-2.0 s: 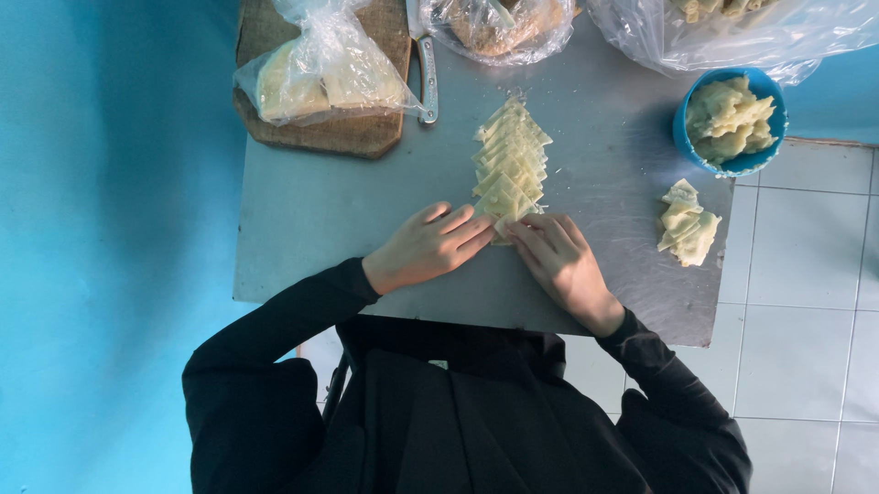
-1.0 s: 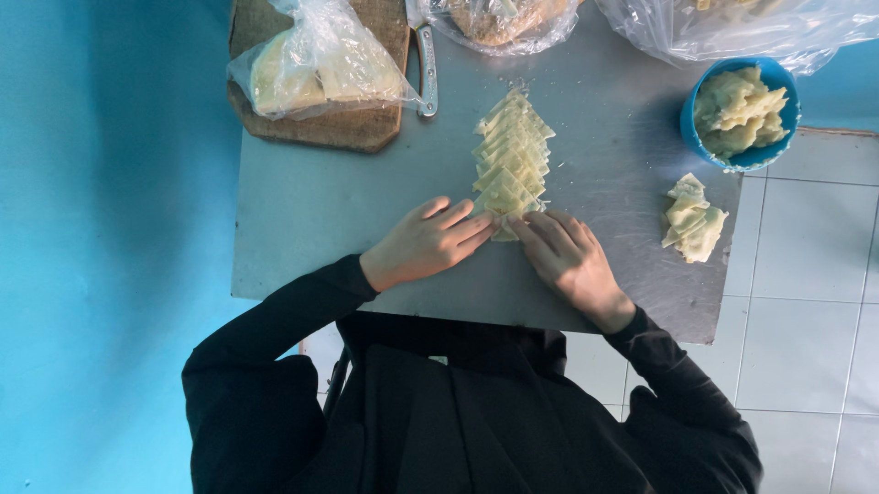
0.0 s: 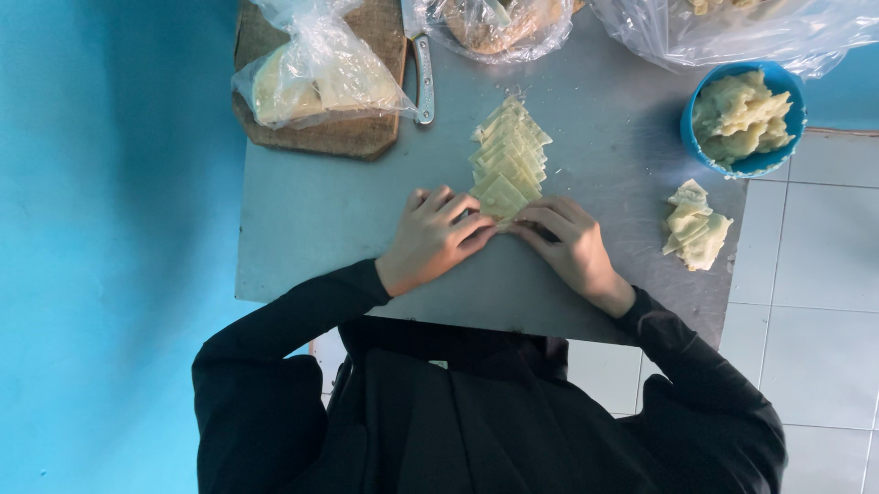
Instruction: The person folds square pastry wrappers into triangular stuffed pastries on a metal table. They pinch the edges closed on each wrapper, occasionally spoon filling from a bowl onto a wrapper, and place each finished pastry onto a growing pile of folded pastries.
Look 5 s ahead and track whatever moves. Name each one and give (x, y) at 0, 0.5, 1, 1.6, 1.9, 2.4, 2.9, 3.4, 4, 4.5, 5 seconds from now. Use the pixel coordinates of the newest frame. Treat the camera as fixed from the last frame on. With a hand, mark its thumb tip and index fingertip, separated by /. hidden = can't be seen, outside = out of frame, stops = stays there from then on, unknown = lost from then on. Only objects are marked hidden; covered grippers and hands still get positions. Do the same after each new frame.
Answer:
square pastry wrapper with filling: (504, 220) (502, 217) (497, 225) (493, 231) (489, 231) (484, 226) (491, 227) (493, 226) (497, 218) stops
left hand: (486, 234)/(485, 222) (488, 229)/(485, 216) (482, 232)/(482, 220) (461, 242)/(475, 230) (472, 245)/(476, 231) (462, 244)/(472, 228) (484, 242)/(478, 233) (482, 232)/(473, 224) stops
right hand: (517, 231)/(523, 216) (519, 228)/(523, 216) (515, 230)/(514, 218) (509, 249)/(506, 232) (501, 245)/(503, 228) (487, 243)/(498, 228) (517, 241)/(500, 223) (506, 231)/(509, 220) (517, 233)/(513, 217) (514, 227)/(512, 210) (512, 234)/(506, 216)

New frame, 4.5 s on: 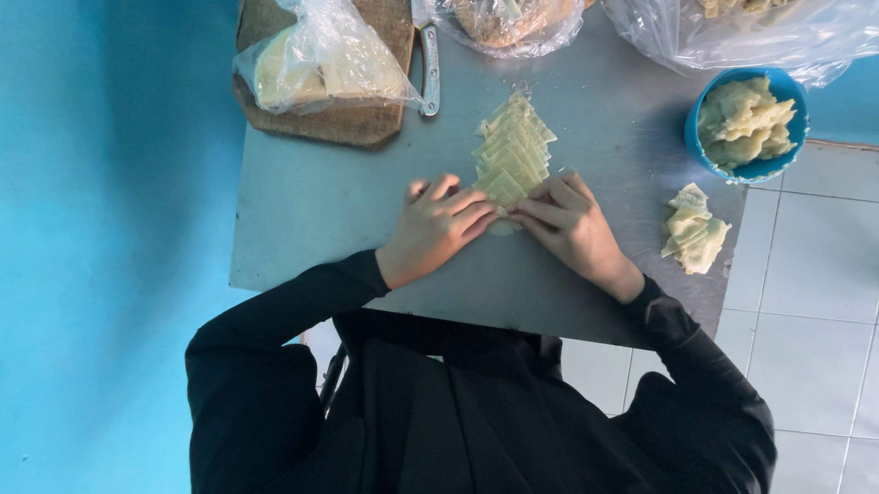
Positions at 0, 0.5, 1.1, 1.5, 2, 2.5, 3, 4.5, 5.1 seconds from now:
square pastry wrapper with filling: (503, 209) (501, 207) (498, 200) (499, 199) (502, 194) (503, 180) (500, 172) (495, 146) (535, 110)
left hand: (487, 219)/(488, 206) (490, 220)/(492, 207) (488, 214)/(483, 204) (491, 212)/(484, 196) (495, 202)/(475, 195) (490, 191)/(489, 186) (489, 188)/(488, 174) (470, 201)/(462, 172) (479, 177)/(479, 161)
right hand: (518, 222)/(517, 204) (516, 228)/(511, 210) (511, 210)/(504, 199) (511, 208)/(505, 197) (520, 196)/(516, 185) (523, 194)/(514, 176) (512, 185)/(512, 167) (511, 167)/(501, 138) (545, 124)/(538, 103)

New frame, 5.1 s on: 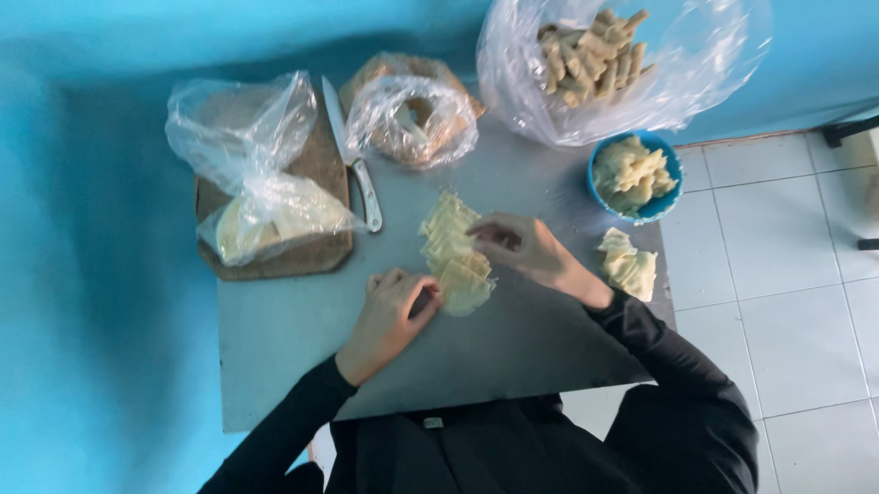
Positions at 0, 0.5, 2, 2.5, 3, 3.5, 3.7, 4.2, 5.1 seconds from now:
square pastry wrapper with filling: (470, 240) (675, 33) hidden hidden hidden hidden hidden hidden hidden
pale plastic spoon: (408, 126) (408, 126) (397, 131) (426, 121) (468, 217) (492, 311) (489, 311) (482, 315) (489, 308)
left hand: (440, 303)/(437, 291) (418, 322)/(440, 310) (409, 335)/(411, 326) (410, 342)/(411, 332) (420, 357)/(418, 350) (440, 361)/(432, 354) (444, 355)/(436, 347) stops
right hand: (481, 250)/(471, 233) (662, 52)/(674, 15) (381, 138)/(373, 128) (430, 127)/(428, 122) (504, 234)/(492, 230) (534, 333)/(520, 324) (530, 336)/(518, 328) (524, 342)/(517, 339) (531, 333)/(523, 328)

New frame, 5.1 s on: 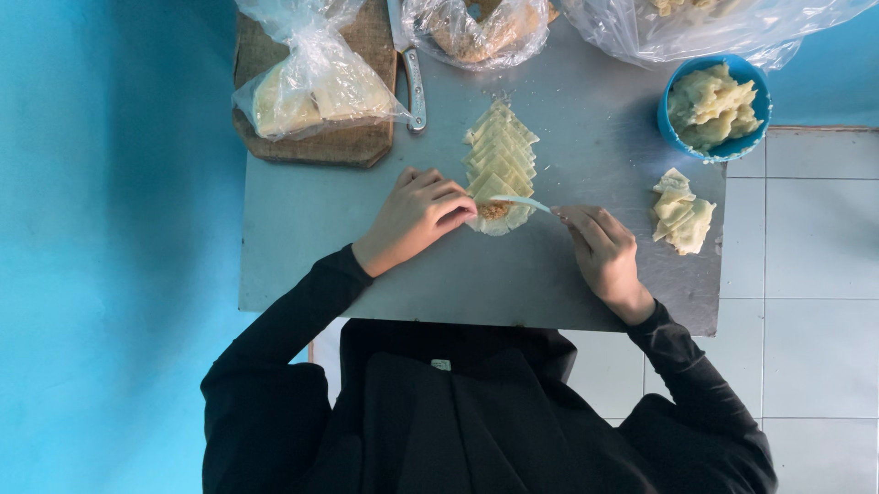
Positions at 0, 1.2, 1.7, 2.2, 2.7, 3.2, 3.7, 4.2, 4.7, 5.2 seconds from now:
square pastry wrapper with filling: (497, 214) (500, 214) (501, 207) (509, 201) (505, 194) (501, 197) stops
pale plastic spoon: (523, 200) (527, 204) (556, 143) outside stops
left hand: (469, 219)/(468, 212) (476, 218)/(472, 206) (472, 212)/(477, 204) (485, 196)/(485, 188) (480, 173)/(480, 167) (479, 184)/(477, 180) (489, 203)/(479, 176) (473, 206)/(481, 162) stops
right hand: (568, 221)/(562, 210) (571, 205)/(564, 198) (611, 149)/(598, 140) (521, 6)/outside (543, 198)/(538, 180) (530, 195)/(528, 180) (503, 204)/(503, 189) (495, 206)/(499, 194) (501, 206)/(506, 194) (505, 201)/(511, 191)

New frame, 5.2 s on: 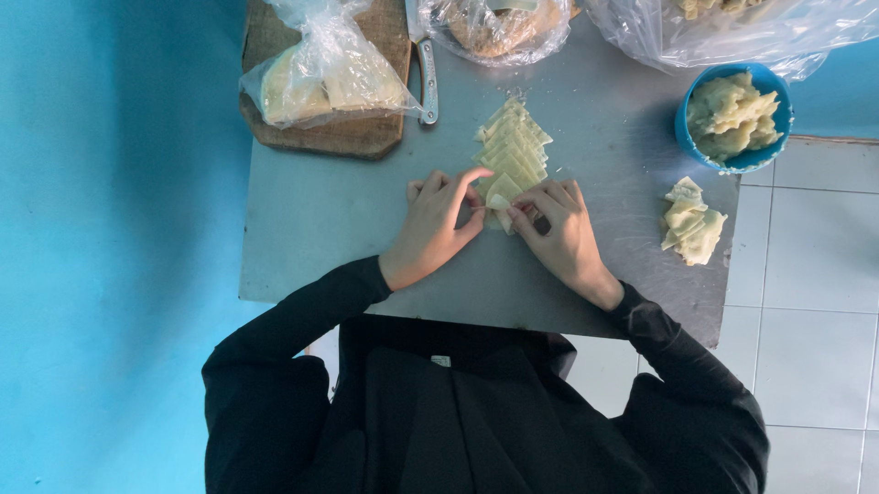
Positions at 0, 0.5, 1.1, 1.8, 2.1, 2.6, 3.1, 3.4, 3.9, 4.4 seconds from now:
left hand: (481, 214)/(491, 174) (474, 210)/(487, 175) (486, 209)/(498, 195) (495, 210)/(505, 185) (488, 213)/(502, 195) (480, 216)/(499, 199) (481, 215)/(510, 196) (482, 219)/(504, 202) (486, 214)/(503, 195) (487, 212)/(494, 203)
right hand: (512, 214)/(519, 203) (518, 207)/(523, 198) (547, 207)/(543, 191) (543, 216)/(535, 199) (534, 218)/(528, 199) (521, 210)/(524, 192) (519, 214)/(526, 202) (525, 217)/(530, 204) (543, 225)/(525, 204) (550, 229)/(517, 207)

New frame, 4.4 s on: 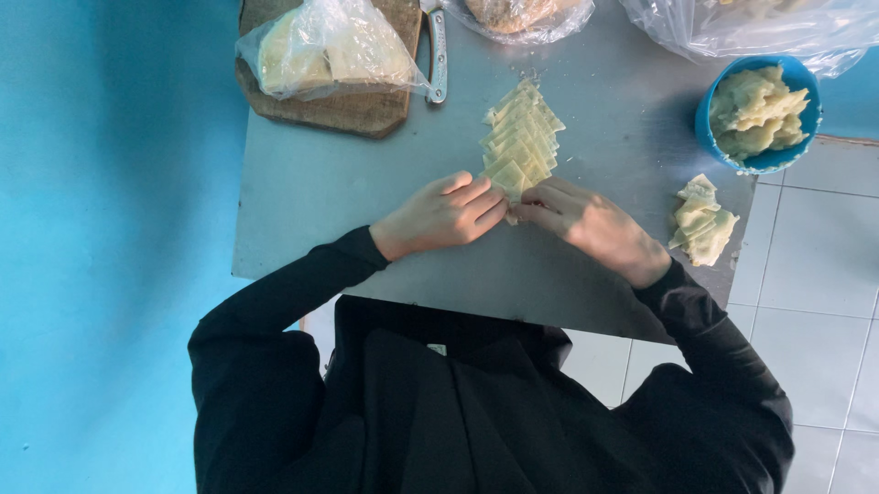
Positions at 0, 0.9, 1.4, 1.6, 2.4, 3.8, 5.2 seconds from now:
square pastry wrapper with filling: (511, 203) (513, 188) (512, 181) (513, 180) (508, 174) (504, 175) (516, 163)
left hand: (485, 208)/(494, 199) (495, 197)/(502, 187) (499, 195)/(495, 184) (500, 189)/(494, 179) (498, 191)/(495, 173) (494, 180)/(483, 170) (491, 187)/(508, 157)
right hand: (550, 231)/(517, 207) (522, 199)/(526, 183) (524, 196)/(528, 183) (524, 190)/(533, 178) (520, 192)/(525, 171) (519, 188)/(515, 171) (526, 166)/(522, 154)

